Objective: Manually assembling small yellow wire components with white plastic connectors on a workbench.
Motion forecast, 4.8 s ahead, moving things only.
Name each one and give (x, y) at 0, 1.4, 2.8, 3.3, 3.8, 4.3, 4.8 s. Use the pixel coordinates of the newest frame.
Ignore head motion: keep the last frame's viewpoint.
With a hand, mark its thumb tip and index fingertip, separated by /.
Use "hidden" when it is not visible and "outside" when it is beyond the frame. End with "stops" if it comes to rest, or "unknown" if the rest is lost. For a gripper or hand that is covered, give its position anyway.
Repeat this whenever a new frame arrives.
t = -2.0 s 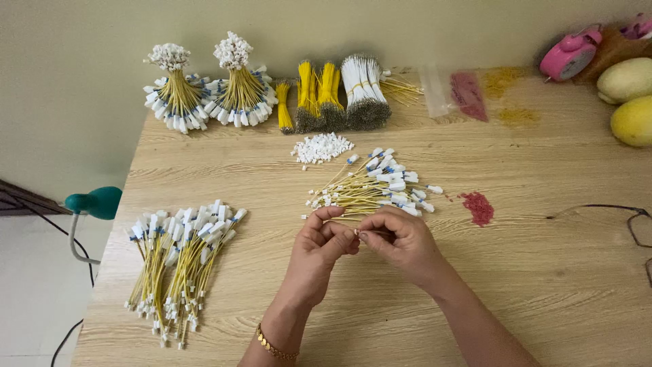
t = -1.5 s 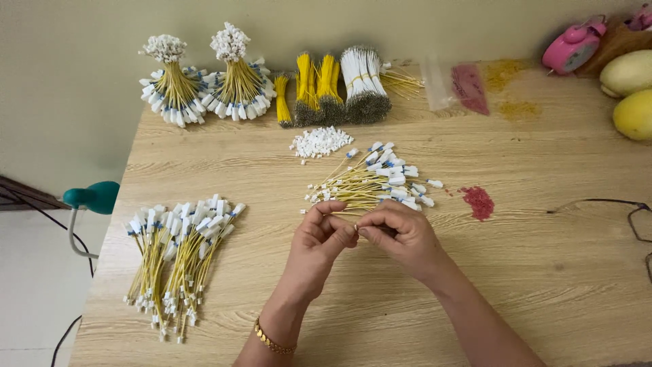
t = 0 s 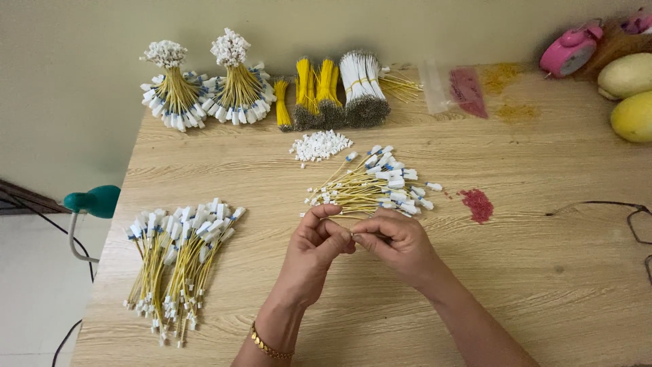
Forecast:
yellow wire with white connectors: (361, 236) (367, 250) stops
yellow wire with white connectors: hidden hidden (353, 218) (350, 225) (352, 233) (352, 237) (352, 241)
left hand: (344, 234)/(339, 211) (306, 196)/(305, 194) (330, 219)/(334, 212) (336, 227)/(334, 214) (343, 234)/(340, 216) (342, 236)/(339, 216) (340, 245)/(337, 223)
right hand: (360, 238)/(357, 232) (401, 218)/(397, 213) (387, 221)/(381, 215) (351, 233)/(348, 224) (352, 237)/(352, 228) (353, 241)/(350, 234) (348, 247)/(343, 242)

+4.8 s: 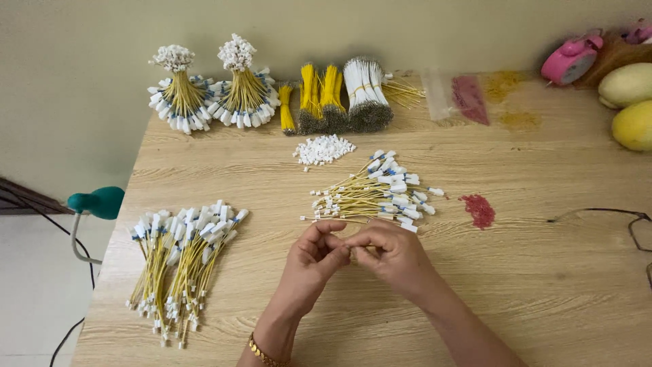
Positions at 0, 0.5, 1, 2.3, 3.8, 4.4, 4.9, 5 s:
yellow wire with white connectors: (359, 246) (353, 261) (377, 275) stops
yellow wire with white connectors: hidden hidden hidden (352, 201) (357, 227) (359, 228) (352, 238) (354, 239)
left hand: (346, 250)/(344, 227) (330, 240)/(329, 234) (339, 193)/(337, 192) (331, 212)/(331, 205) (333, 236)/(337, 229) (338, 237)/(341, 230) (338, 242)/(335, 226) (339, 242)/(335, 227)
right hand: (355, 252)/(350, 247) (359, 257)/(358, 249) (454, 198)/(457, 195) (451, 195)/(457, 197) (440, 193)/(442, 189) (388, 226)/(387, 223) (358, 244)/(355, 235) (357, 245)/(355, 237)

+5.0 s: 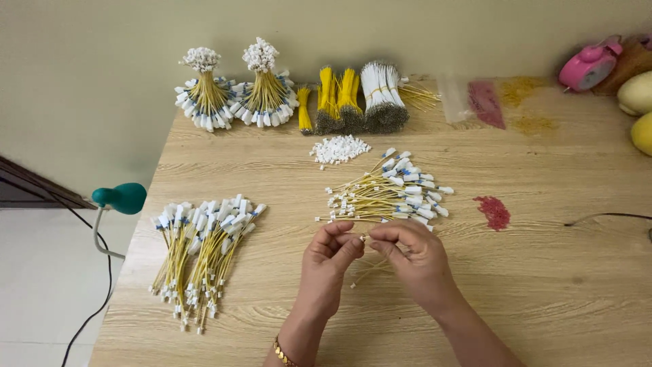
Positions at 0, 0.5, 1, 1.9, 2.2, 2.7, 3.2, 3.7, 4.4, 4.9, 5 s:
yellow wire with white connectors: (371, 239) (374, 245) (375, 248) (369, 260) (395, 265) (395, 265) (395, 269) (383, 281) stops
yellow wire with white connectors: hidden hidden hidden hidden hidden hidden hidden hidden hidden (365, 199) (367, 213)
left hand: (357, 241)/(352, 227) (360, 246)/(357, 230) (362, 249)/(358, 230) (333, 228)/(331, 220) (337, 202)/(331, 196) (335, 201)/(332, 197) (375, 254)/(385, 245) (325, 196)/(328, 184) (326, 194)/(329, 192) (345, 203)/(348, 198) (353, 217)/(355, 211)
right hand: (374, 244)/(373, 237) (369, 251)/(368, 244) (374, 254)/(369, 246) (370, 264)/(368, 253) (422, 235)/(424, 223) (472, 197)/(475, 196) (464, 191)/(469, 190) (424, 210)/(417, 207) (408, 218)/(403, 210) (390, 224)/(387, 215) (378, 228)/(375, 217)

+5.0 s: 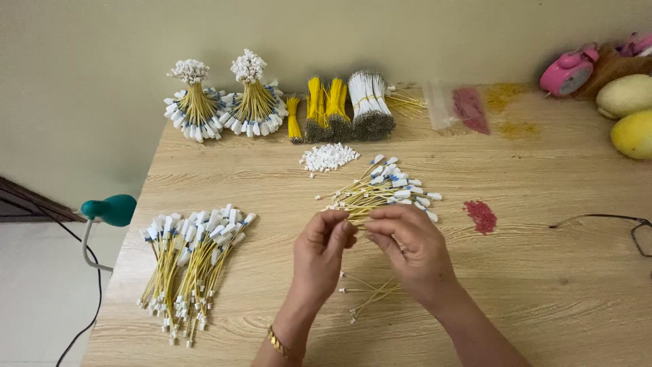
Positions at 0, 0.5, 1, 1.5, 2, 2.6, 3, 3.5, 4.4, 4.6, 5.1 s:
yellow wire with white connectors: (359, 221) (366, 241) (365, 242) (370, 245) (366, 251) (358, 263) (365, 264) (369, 267) (370, 261) (371, 265) (378, 275)
left hand: (345, 226)/(348, 219) (355, 245)/(355, 227) (356, 245)/(355, 227) (356, 245)/(363, 238) (343, 251)/(350, 246) (346, 255)/(346, 250) (348, 260)/(344, 248) (356, 262)/(353, 247) (341, 260)/(337, 243) (326, 242)/(322, 235) (327, 210)/(325, 209)
right hand: (369, 236)/(367, 225) (366, 252)/(362, 242) (364, 254)/(362, 246) (379, 247)/(379, 244) (398, 246)/(388, 240) (381, 264)/(376, 256) (364, 269)/(364, 260) (366, 270)/(365, 261) (359, 268)/(353, 256) (362, 275)/(356, 259) (492, 212)/(491, 203)

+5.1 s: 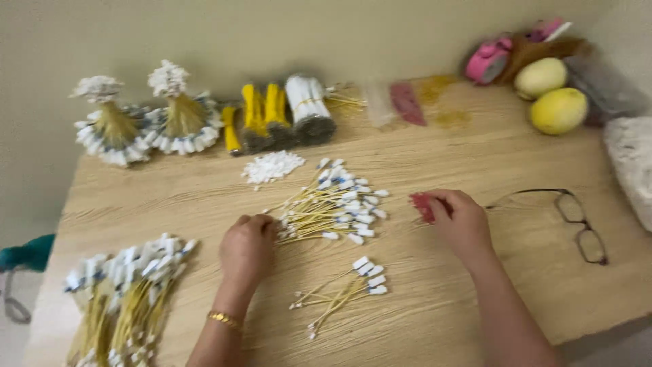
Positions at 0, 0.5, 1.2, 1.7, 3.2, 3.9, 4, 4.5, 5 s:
yellow wire with white connectors: (290, 200) (289, 198) (315, 242) (324, 250) (328, 261) (333, 271) stops
left hand: (272, 224)/(271, 223) (255, 220)/(256, 215) (296, 254)/(298, 246) (297, 259)/(298, 250) (300, 267)/(290, 244) (300, 273)/(298, 252) (296, 272)/(294, 258) (274, 210)/(271, 208) (265, 207)/(262, 207)
right hand: (431, 201)/(429, 194) (413, 205)/(415, 202) (330, 254)/(325, 246) (321, 259)/(314, 256) (317, 269)/(310, 263) (326, 252)/(318, 247) (360, 223)/(356, 218) (411, 202)/(414, 200) (417, 193)/(421, 191)

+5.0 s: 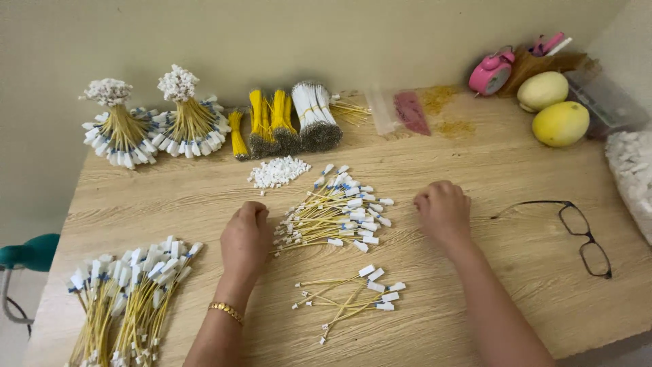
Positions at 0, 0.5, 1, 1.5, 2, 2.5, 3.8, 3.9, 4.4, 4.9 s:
yellow wire with white connectors: (287, 207) (303, 226) (307, 254) (307, 254) (331, 269) (333, 272) (339, 274) (341, 275) (332, 283) (332, 283)
yellow wire with white connectors: hidden hidden hidden hidden hidden hidden hidden hidden (303, 190) (285, 187)
left hand: (265, 211)/(262, 211) (275, 239)/(276, 233) (288, 260)/(286, 252) (284, 260)/(289, 252) (290, 266)/(283, 253) (293, 268)/(286, 253) (293, 277)/(288, 257) (287, 276)/(284, 260) (277, 207)/(275, 203) (263, 207)/(259, 206)
right hand: (419, 201)/(423, 199) (346, 230)/(340, 230) (314, 262)/(310, 258) (311, 263)/(306, 255) (301, 269)/(293, 259) (308, 268)/(304, 262) (309, 275)/(302, 268) (312, 272)/(310, 260) (407, 214)/(406, 209) (409, 202)/(413, 202)

